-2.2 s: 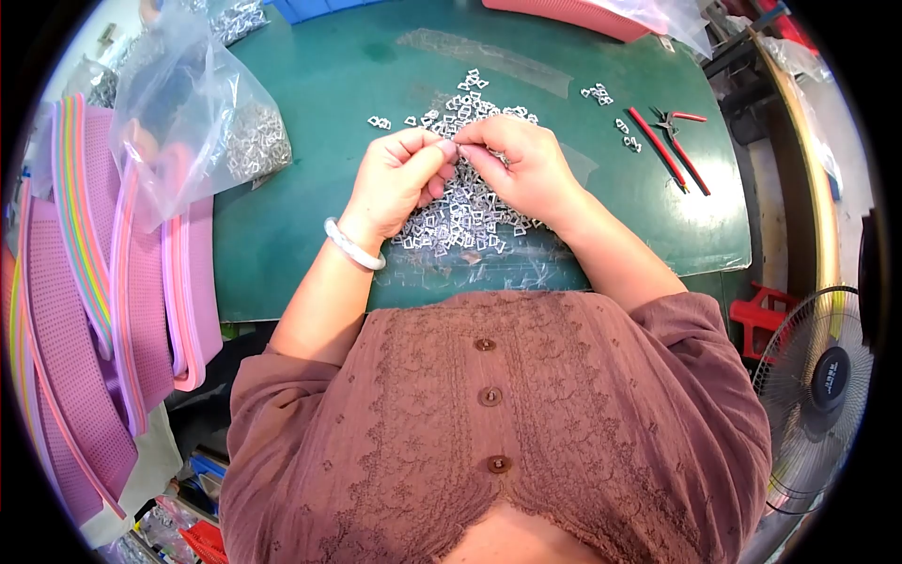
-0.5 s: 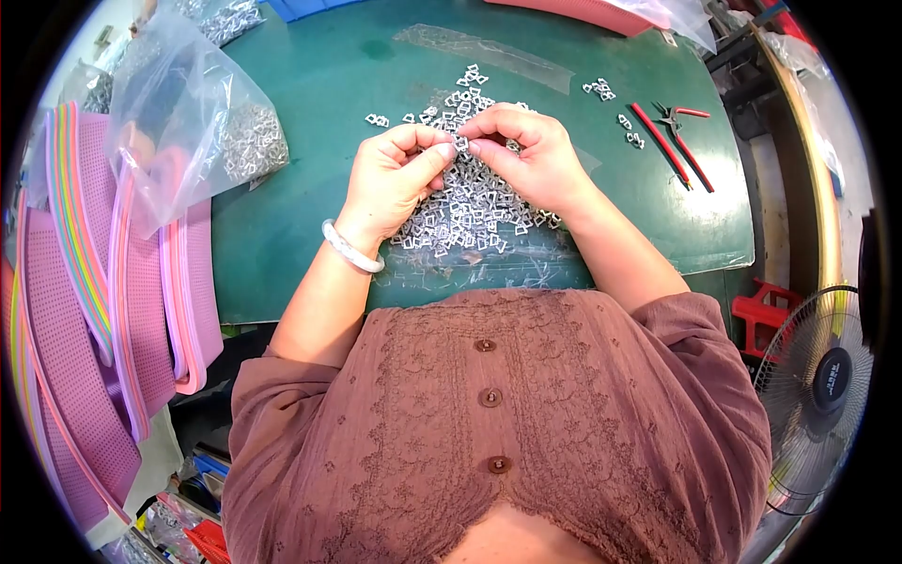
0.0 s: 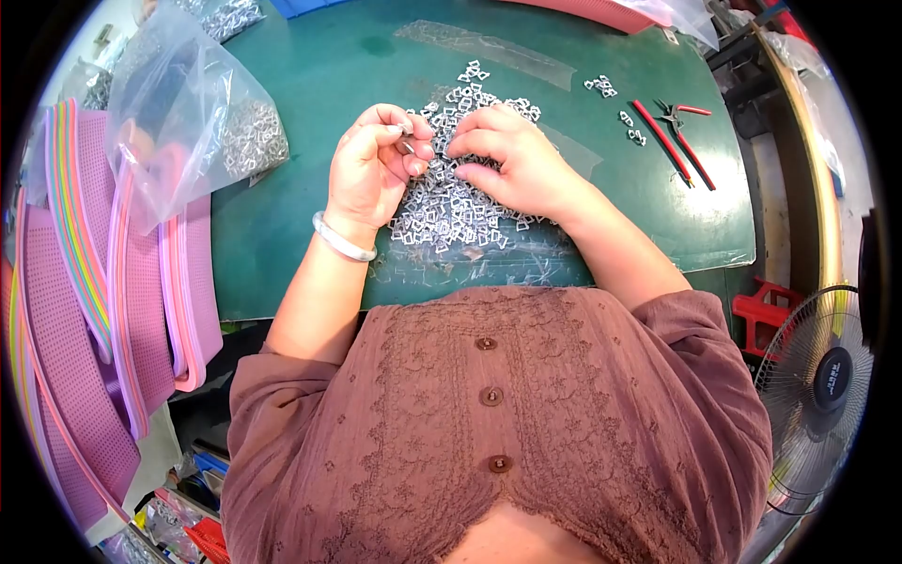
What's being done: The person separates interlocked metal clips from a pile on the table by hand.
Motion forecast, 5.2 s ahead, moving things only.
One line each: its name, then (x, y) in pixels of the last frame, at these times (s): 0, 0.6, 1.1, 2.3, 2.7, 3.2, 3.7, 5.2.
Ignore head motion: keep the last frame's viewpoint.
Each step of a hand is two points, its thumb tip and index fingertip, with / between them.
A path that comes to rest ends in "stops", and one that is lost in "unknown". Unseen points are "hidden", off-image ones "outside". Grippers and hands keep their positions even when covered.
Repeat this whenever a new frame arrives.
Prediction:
silver metal clip: hidden (459, 145) (455, 134) (429, 131) hidden hidden hidden hidden
left hand: (395, 127)/(408, 119) (445, 143)/(450, 149) (441, 138)/(449, 143) (420, 131)/(429, 126) (404, 129)/(419, 120) (452, 147)/(463, 146) (449, 139)/(459, 148) (397, 129)/(415, 123)
right hand: (468, 167)/(458, 150) (472, 152)/(476, 139) (477, 140)/(474, 130) (475, 145)/(472, 133) (464, 177)/(461, 164) (476, 129)/(473, 130) (474, 140)/(471, 142) (472, 169)/(466, 157)

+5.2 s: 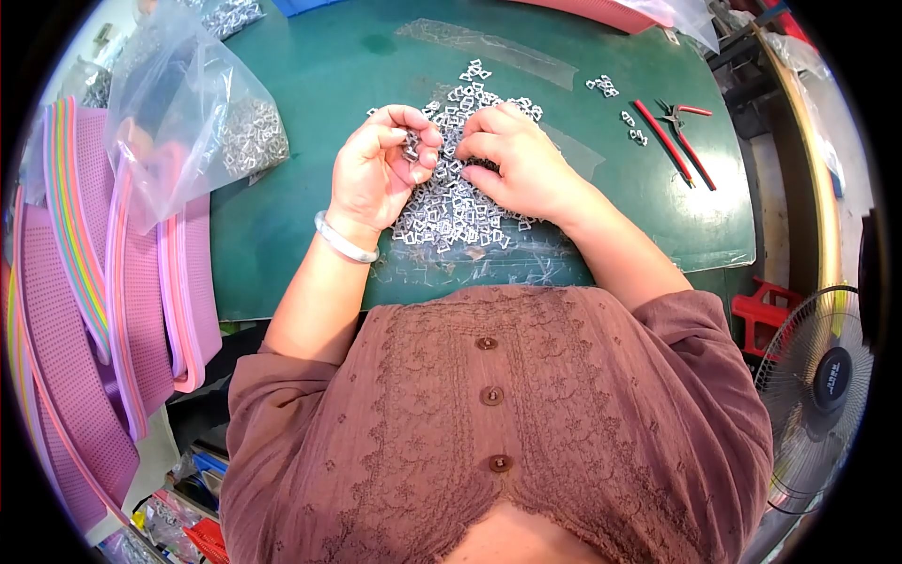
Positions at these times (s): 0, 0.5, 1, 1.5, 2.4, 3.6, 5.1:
left hand: (400, 128)/(418, 122) (440, 139)/(454, 138) (451, 138)/(458, 138) (458, 146)/(465, 147) (449, 135)/(462, 133) (439, 129)/(447, 137) (457, 145)/(462, 152)
right hand: (474, 169)/(468, 156) (472, 144)/(468, 134) (477, 139)/(471, 131) (476, 137)/(469, 135) (478, 128)/(469, 137) (477, 135)/(470, 133) (481, 137)/(483, 142)

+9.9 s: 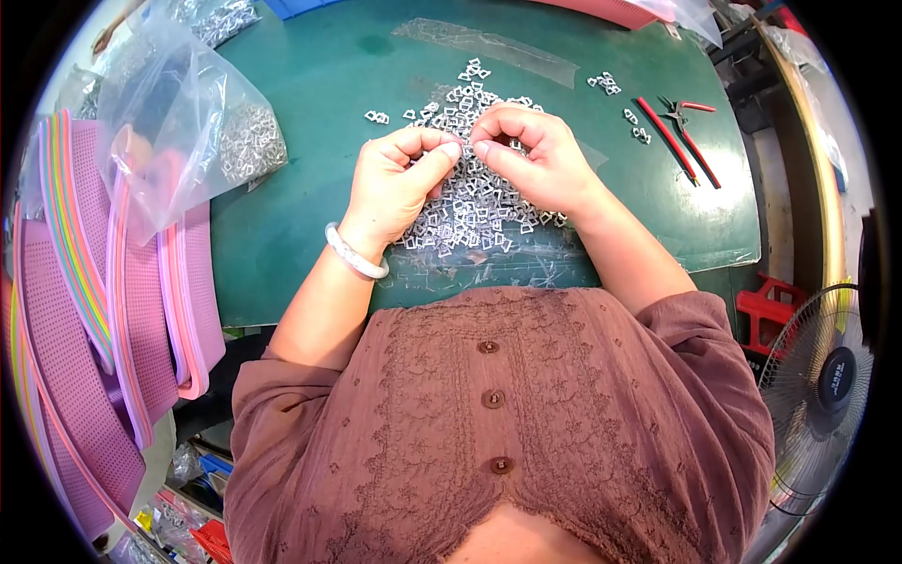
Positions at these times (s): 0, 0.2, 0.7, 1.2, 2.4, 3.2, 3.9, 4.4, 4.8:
left hand: (455, 150)/(460, 147) (456, 150)/(460, 147) (455, 150)/(461, 148) (444, 139)/(453, 145) (407, 127)/(416, 122) (455, 157)/(462, 159) (459, 160)/(466, 164) stops
right hand: (480, 147)/(481, 146) (481, 147)/(482, 147) (480, 150)/(481, 152) (478, 146)/(476, 134) (468, 163)/(467, 156) (478, 146)/(480, 150) stops

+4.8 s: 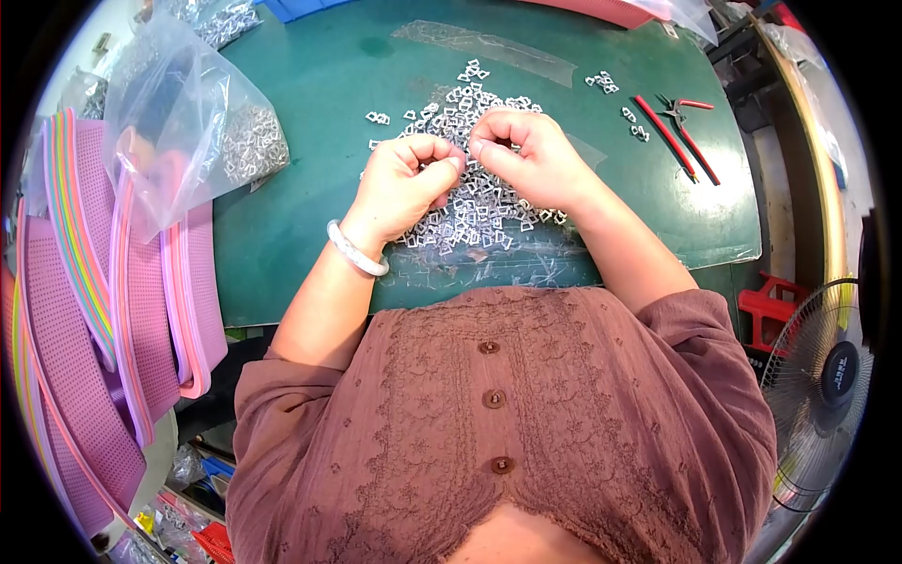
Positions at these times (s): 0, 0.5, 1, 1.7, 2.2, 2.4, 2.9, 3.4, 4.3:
left hand: (461, 160)/(465, 162) (462, 165)/(469, 165) (456, 153)/(463, 153) (455, 152)/(460, 155) (456, 155)/(460, 158) (453, 152)/(458, 156) (459, 171)/(456, 177) (309, 252)/(323, 254) (316, 257)/(327, 255)

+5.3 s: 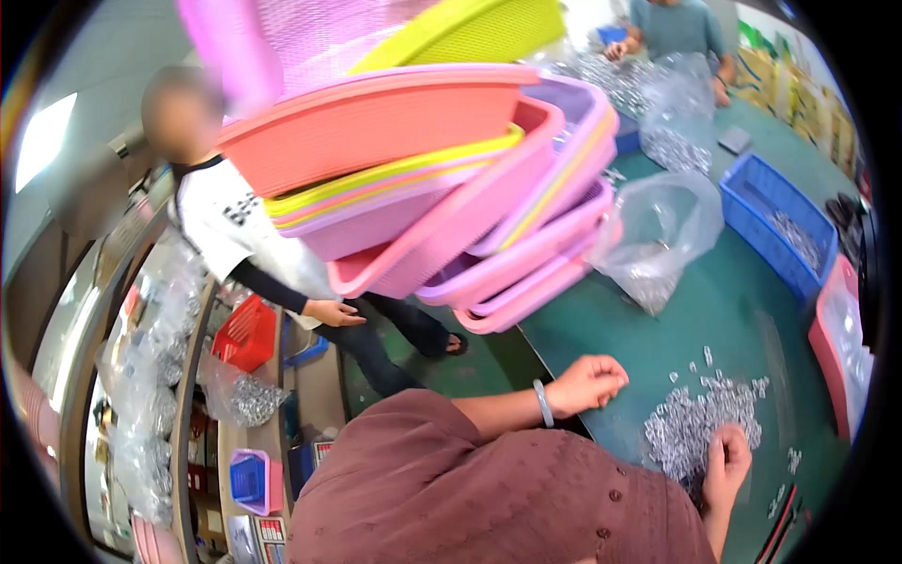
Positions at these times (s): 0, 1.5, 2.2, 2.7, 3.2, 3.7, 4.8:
left hand: (623, 382)/(626, 384) (706, 431)/(709, 431) (695, 434)/(695, 438) stops

